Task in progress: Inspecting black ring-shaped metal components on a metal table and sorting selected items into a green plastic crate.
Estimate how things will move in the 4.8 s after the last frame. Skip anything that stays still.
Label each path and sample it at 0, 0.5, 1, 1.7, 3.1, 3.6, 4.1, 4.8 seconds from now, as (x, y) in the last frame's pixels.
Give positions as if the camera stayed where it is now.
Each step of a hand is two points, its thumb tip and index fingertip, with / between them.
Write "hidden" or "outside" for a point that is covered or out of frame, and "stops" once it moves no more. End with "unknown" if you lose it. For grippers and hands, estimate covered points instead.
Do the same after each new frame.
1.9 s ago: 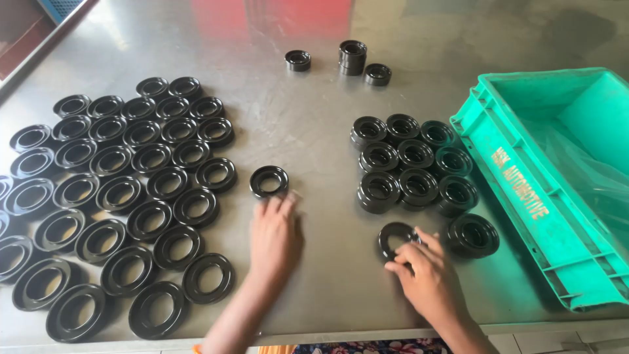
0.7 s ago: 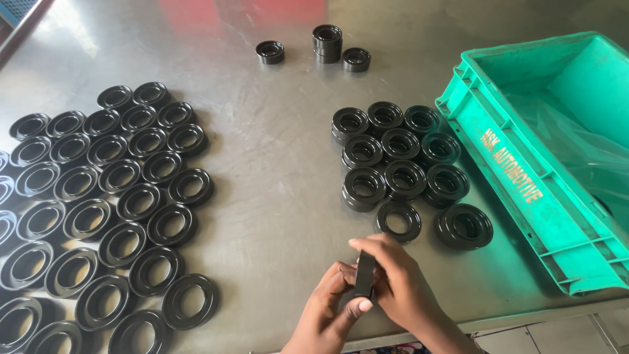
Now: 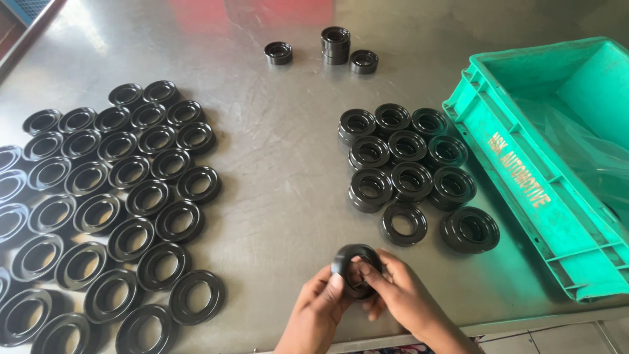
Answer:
black metal ring: (356, 269) (327, 281) (363, 260) (415, 221) (427, 219) stops
black metal ring: (197, 297) (197, 297) (197, 297) (237, 275) (362, 274) (360, 282) (316, 271) (367, 237)
left hand: (345, 281)/(363, 268) (284, 258)/(334, 246) (322, 258)/(348, 249) (258, 298)/(250, 282) (373, 310)/(366, 286) (368, 308)/(366, 286) (275, 257)/(323, 246) (252, 212)/(239, 185)
right hand: (363, 271)/(355, 264) (354, 307)/(348, 284) (366, 288)/(355, 272) (390, 232)/(405, 214) (360, 283)/(346, 247) (359, 272)/(348, 249) (332, 305)/(329, 288) (357, 267)/(354, 243)

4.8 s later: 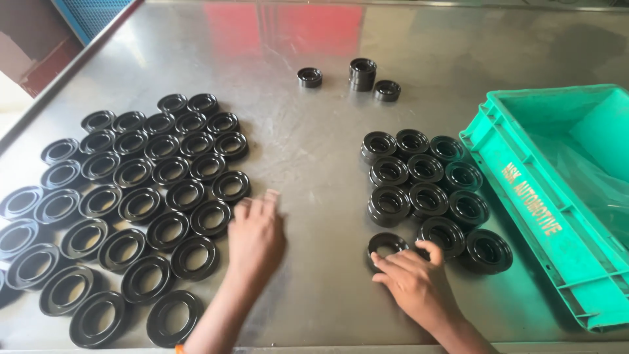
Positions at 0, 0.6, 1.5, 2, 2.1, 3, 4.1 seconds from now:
black metal ring: (387, 252) (404, 246) stops
black metal ring: (231, 187) (319, 208) (383, 283) (382, 286) (381, 289) (372, 290) (382, 284)
left hand: (282, 218)/(272, 192) (312, 217)/(312, 214) (393, 319)/(392, 299) (380, 303)/(394, 298) (378, 302)/(391, 301) (371, 298)/(372, 309) (391, 316)/(389, 304)
right hand: (375, 279)/(374, 257) (392, 280)/(383, 262) (387, 287)/(373, 262) (393, 302)/(373, 263) (388, 299)/(372, 268) (376, 296)/(365, 271) (386, 288)/(374, 257)

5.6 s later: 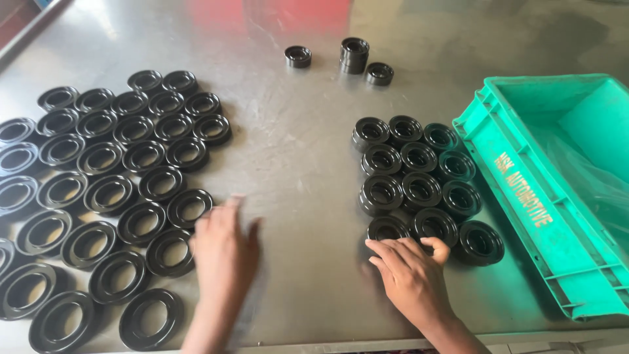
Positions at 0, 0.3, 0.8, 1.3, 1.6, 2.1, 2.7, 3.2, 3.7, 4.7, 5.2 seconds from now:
black metal ring: (190, 208) (208, 209) (345, 257) (349, 273) (352, 270) (345, 276) (309, 278) (318, 227) (338, 178) stops
black metal ring: (171, 253) (171, 253) (171, 253) (171, 253) (171, 253) (171, 253) (171, 253) (171, 253) (262, 231) (313, 253) (285, 266)
left hand: (256, 226)/(238, 199) (223, 220)/(212, 217) (350, 288)/(349, 273) (352, 303)/(352, 291) (356, 305)/(353, 293) (335, 278)/(347, 279) (274, 257)/(323, 249) (238, 253)/(230, 242) (266, 247)/(257, 240) (316, 279)/(319, 269) (246, 244)/(299, 239)
right hand: (373, 259)/(369, 241) (378, 254)/(375, 231) (353, 263)/(346, 239) (361, 270)/(341, 240) (363, 269)/(348, 241) (349, 276)/(344, 261) (322, 297)/(323, 256) (317, 250)/(323, 246) (315, 238)/(315, 224) (320, 243)/(308, 221) (308, 287)/(308, 270)

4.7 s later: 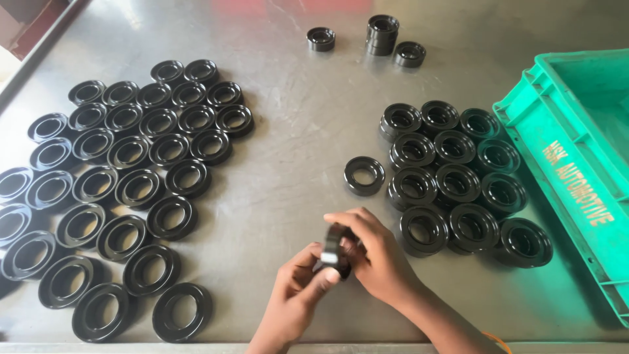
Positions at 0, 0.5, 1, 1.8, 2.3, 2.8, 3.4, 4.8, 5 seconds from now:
black metal ring: (336, 250) (307, 260) (343, 231) (366, 180) stops
black metal ring: (172, 217) (172, 217) (172, 217) (338, 256) (336, 256) (340, 266) (327, 255) (373, 219) (373, 219)
black metal ring: (182, 312) (182, 312) (182, 312) (182, 312) (182, 312) (182, 312) (182, 312) (243, 272) (324, 262)
left hand: (338, 274)/(341, 264) (267, 235)/(320, 231) (272, 222)/(258, 204) (343, 273)/(341, 268) (345, 285)/(344, 268) (348, 288)/(345, 276) (290, 246)/(329, 242) (261, 286)/(246, 270) (333, 287)/(328, 271)
right hand: (343, 238)/(330, 215) (329, 283)/(330, 265) (335, 258)/(344, 251) (343, 246)/(327, 226) (338, 257)/(330, 234) (346, 256)/(328, 230) (336, 264)/(333, 238) (342, 253)/(342, 229) (334, 252)/(317, 250)

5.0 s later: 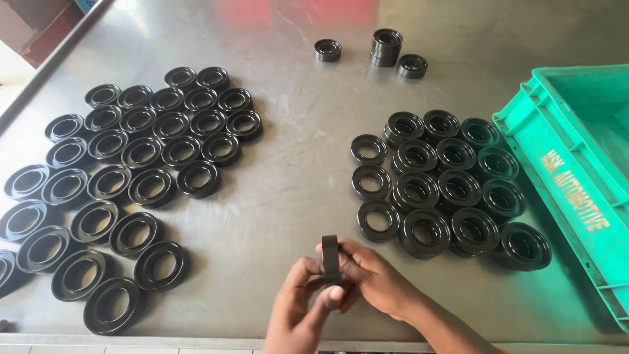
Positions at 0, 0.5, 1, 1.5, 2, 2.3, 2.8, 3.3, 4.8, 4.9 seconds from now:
black metal ring: (330, 260) (343, 267) (348, 271) (345, 276) (343, 271) (330, 256) (325, 268) (359, 265) hidden hidden
black metal ring: (160, 265) (160, 265) (160, 265) (160, 265) (160, 265) (160, 265) (160, 265) (160, 265) (335, 251) (339, 253)
left hand: (337, 288)/(331, 273) (351, 297)/(356, 280) (353, 301)/(355, 288) (353, 300)/(355, 287) (335, 279)/(347, 274) (294, 257)/(327, 243) (294, 256)/(334, 253) (266, 263)/(255, 248) (347, 286)/(346, 276) (350, 290)/(348, 278)
right hand: (337, 254)/(320, 252) (350, 276)/(334, 238) (357, 274)/(340, 245) (360, 269)/(337, 241) (347, 272)/(337, 240) (341, 272)/(337, 246) (319, 285)/(334, 246) (358, 294)/(364, 284) (348, 249)/(335, 223) (350, 253)/(337, 233)

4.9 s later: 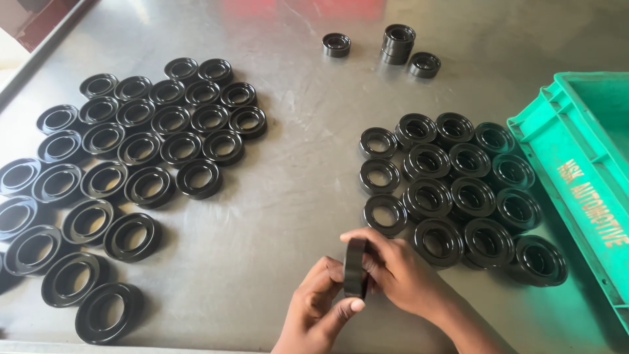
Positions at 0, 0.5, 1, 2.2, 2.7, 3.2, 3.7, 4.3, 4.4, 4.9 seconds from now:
black metal ring: (355, 267) (351, 275) (359, 284) (315, 282) (382, 146) (376, 132) stops
black metal ring: (199, 178) (199, 178) (199, 178) (199, 178) (202, 176) (263, 167) (342, 188) (345, 194) (347, 194) (340, 192)
left hand: (362, 304)/(359, 290) (363, 311)/(363, 292) (364, 319)/(366, 302) (284, 258)/(330, 249) (243, 197)/(217, 169) (272, 182)/(263, 176) (346, 221)/(352, 210) (349, 226)/(349, 219) (349, 223)/(351, 214) (330, 204)/(339, 213)
right hand: (360, 262)/(347, 241) (368, 269)/(346, 239) (374, 279)/(357, 245) (319, 317)/(294, 294) (370, 166)/(383, 164) (359, 165)/(363, 151) (359, 186)/(342, 163) (351, 192)/(337, 169) (348, 204)/(341, 185) (342, 200)/(342, 203)

